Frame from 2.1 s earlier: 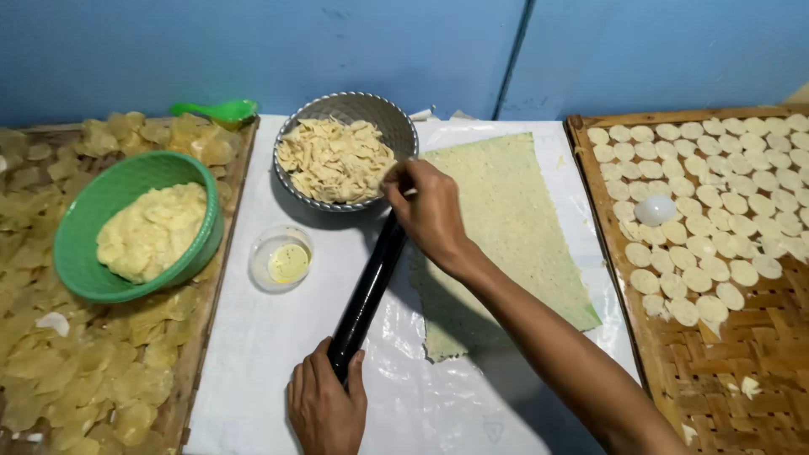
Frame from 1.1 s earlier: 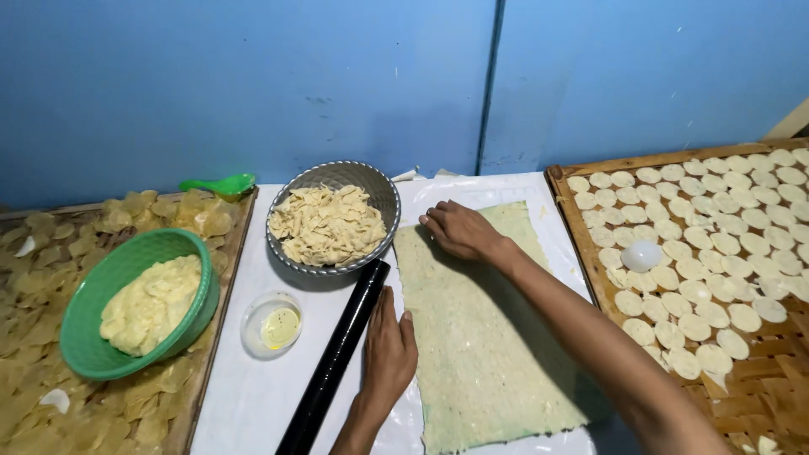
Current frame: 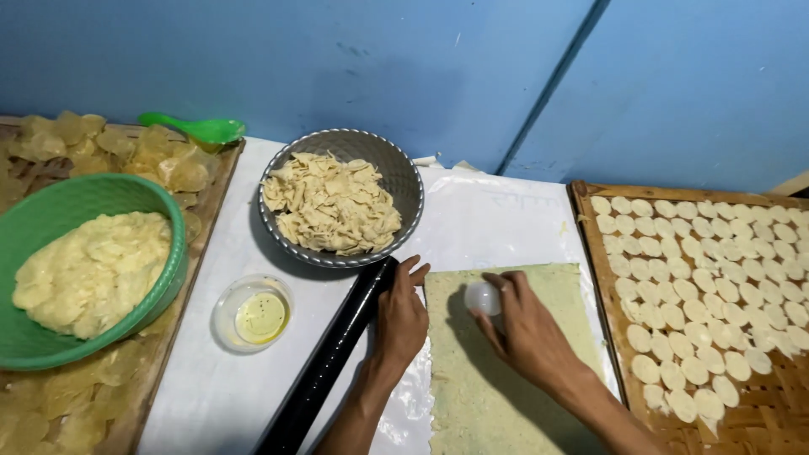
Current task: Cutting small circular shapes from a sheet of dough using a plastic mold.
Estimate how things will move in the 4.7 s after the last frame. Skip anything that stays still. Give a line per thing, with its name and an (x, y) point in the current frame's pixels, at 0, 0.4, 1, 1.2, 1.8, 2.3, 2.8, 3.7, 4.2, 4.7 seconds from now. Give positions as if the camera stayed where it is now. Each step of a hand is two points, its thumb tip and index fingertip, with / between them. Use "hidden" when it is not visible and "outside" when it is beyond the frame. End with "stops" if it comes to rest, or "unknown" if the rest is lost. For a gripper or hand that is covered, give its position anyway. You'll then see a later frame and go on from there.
small translucent plastic mold: (483, 298) (436, 288) (432, 285) (431, 286) (438, 288) (464, 286) (458, 277) (488, 281) (485, 275) (522, 278)
right hand: (473, 315)/(487, 278) (435, 295)/(439, 281) (428, 297)/(440, 276) (425, 297)/(438, 282) (427, 296)/(441, 283) (452, 296)/(466, 273) (447, 285)/(462, 273) (478, 288)/(490, 274) (476, 286)/(487, 270) (514, 287)/(526, 264)

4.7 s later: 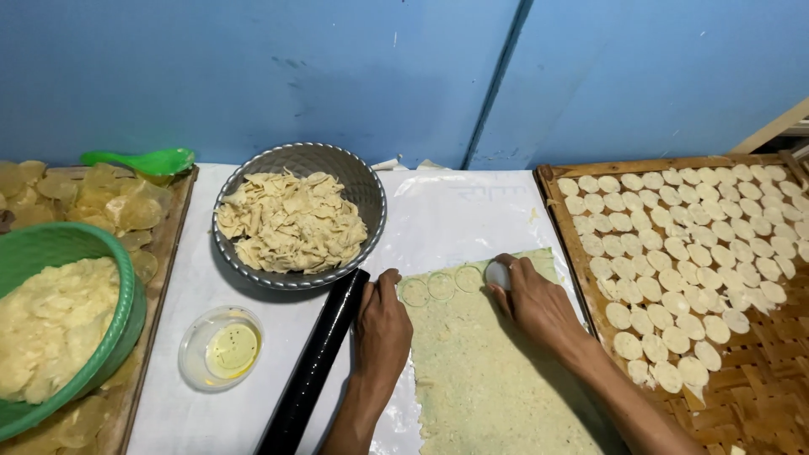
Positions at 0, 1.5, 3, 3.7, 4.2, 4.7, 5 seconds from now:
small translucent plastic mold: (498, 274) (514, 263) (545, 257) (421, 313) (421, 315) (448, 312) (455, 319)
right hand: (489, 285)/(500, 260) (501, 268)/(520, 265) (530, 257)/(550, 254) (416, 332)/(425, 304) (419, 336)/(426, 310) (446, 323)/(453, 299) (451, 330)/(460, 306)

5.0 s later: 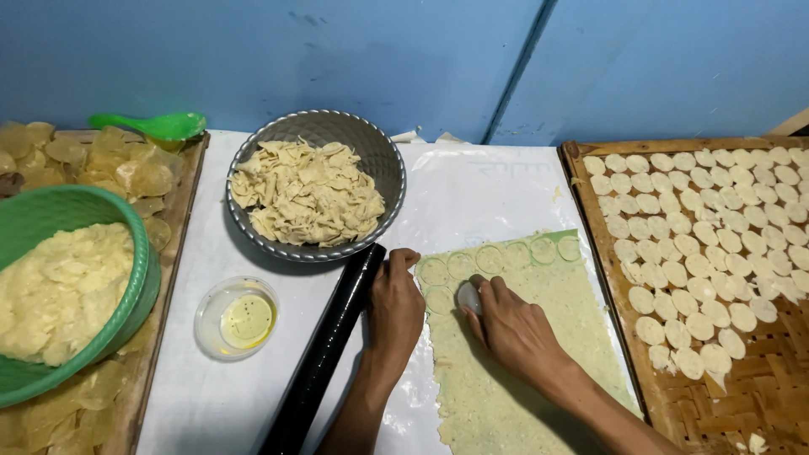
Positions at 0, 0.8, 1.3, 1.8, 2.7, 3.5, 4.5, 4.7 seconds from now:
small translucent plastic mold: (470, 297) (463, 287) (502, 289) (494, 280) (509, 273) (521, 271) (574, 297) (569, 289)
right hand: (466, 308)/(475, 285) (454, 299)/(465, 280) (495, 305)/(500, 278) (485, 295)/(492, 275) (502, 284)/(508, 263) (511, 283)/(522, 271) (572, 310)/(578, 293) (566, 302)/(573, 283)

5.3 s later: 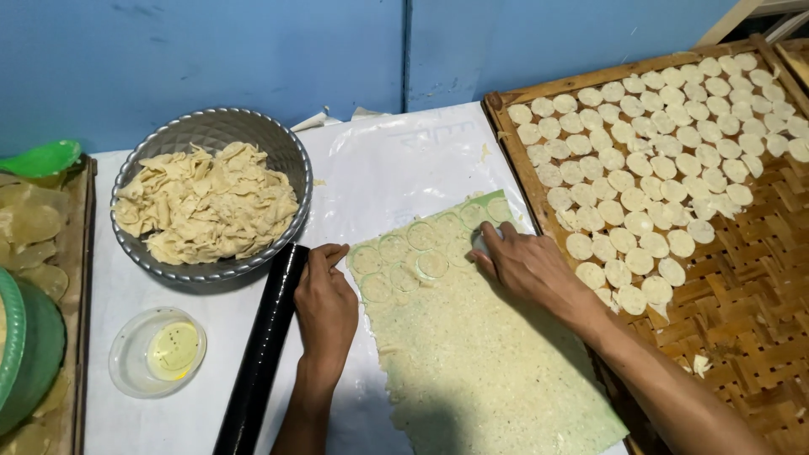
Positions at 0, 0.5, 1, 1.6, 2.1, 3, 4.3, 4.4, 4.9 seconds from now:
small translucent plastic mold: (485, 239) (490, 239) (514, 235) (511, 232) (387, 320) (404, 307) (460, 297) (460, 299) (445, 292)
right hand: (476, 253)/(487, 240) (483, 254)/(491, 236) (501, 243)/(520, 230) (499, 234)/(518, 229) (378, 337)/(399, 314) (399, 319)/(410, 287) (455, 315)/(466, 286) (454, 314)/(465, 285) (435, 307)/(449, 281)

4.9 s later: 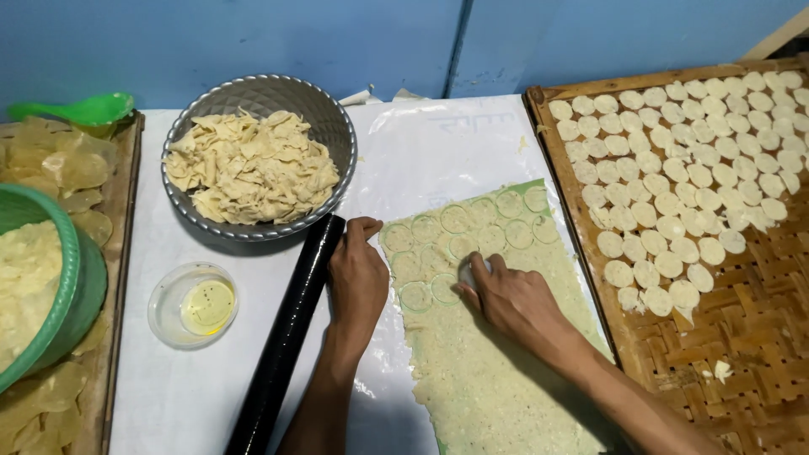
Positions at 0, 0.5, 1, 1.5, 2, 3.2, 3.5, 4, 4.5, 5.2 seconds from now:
small translucent plastic mold: (470, 273) (471, 276) (501, 263) (495, 262) (531, 256) (555, 248) (551, 246) (550, 243) (531, 436) (497, 348)
left hand: (362, 248)/(377, 229) (362, 249)/(376, 228) (363, 251)/(377, 229) (361, 249)/(375, 227) (363, 249)/(375, 226) (365, 247)/(376, 224) (365, 248)/(377, 225) (365, 249)/(377, 226) (372, 246)/(374, 212) (367, 239)/(372, 207)
right hand: (461, 286)/(474, 263) (468, 288)/(472, 267) (491, 275)/(501, 254) (486, 276)/(496, 257) (524, 274)/(532, 252) (544, 263)/(559, 244) (539, 256)/(560, 241) (534, 254)/(553, 241) (519, 430)/(533, 436) (485, 366)/(508, 322)

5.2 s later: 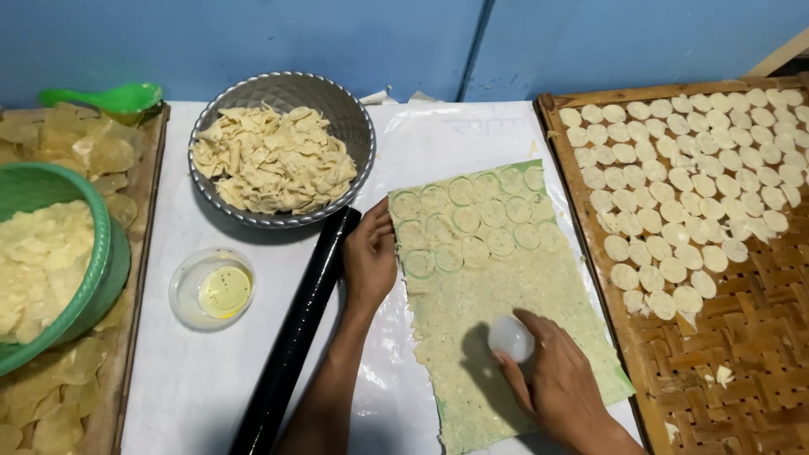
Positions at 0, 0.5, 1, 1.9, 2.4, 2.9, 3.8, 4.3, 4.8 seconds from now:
small translucent plastic mold: (511, 339) (427, 290) (423, 283) (457, 279) (458, 272) (459, 271) (501, 274) (490, 274) (488, 271)
right hand: (498, 355)/(522, 313) (413, 302)/(433, 277) (416, 301)/(431, 278) (448, 293)/(463, 268) (448, 286)/(462, 266) (447, 285)/(463, 263) (494, 290)/(508, 265) (480, 286)/(497, 263) (475, 284)/(494, 263)

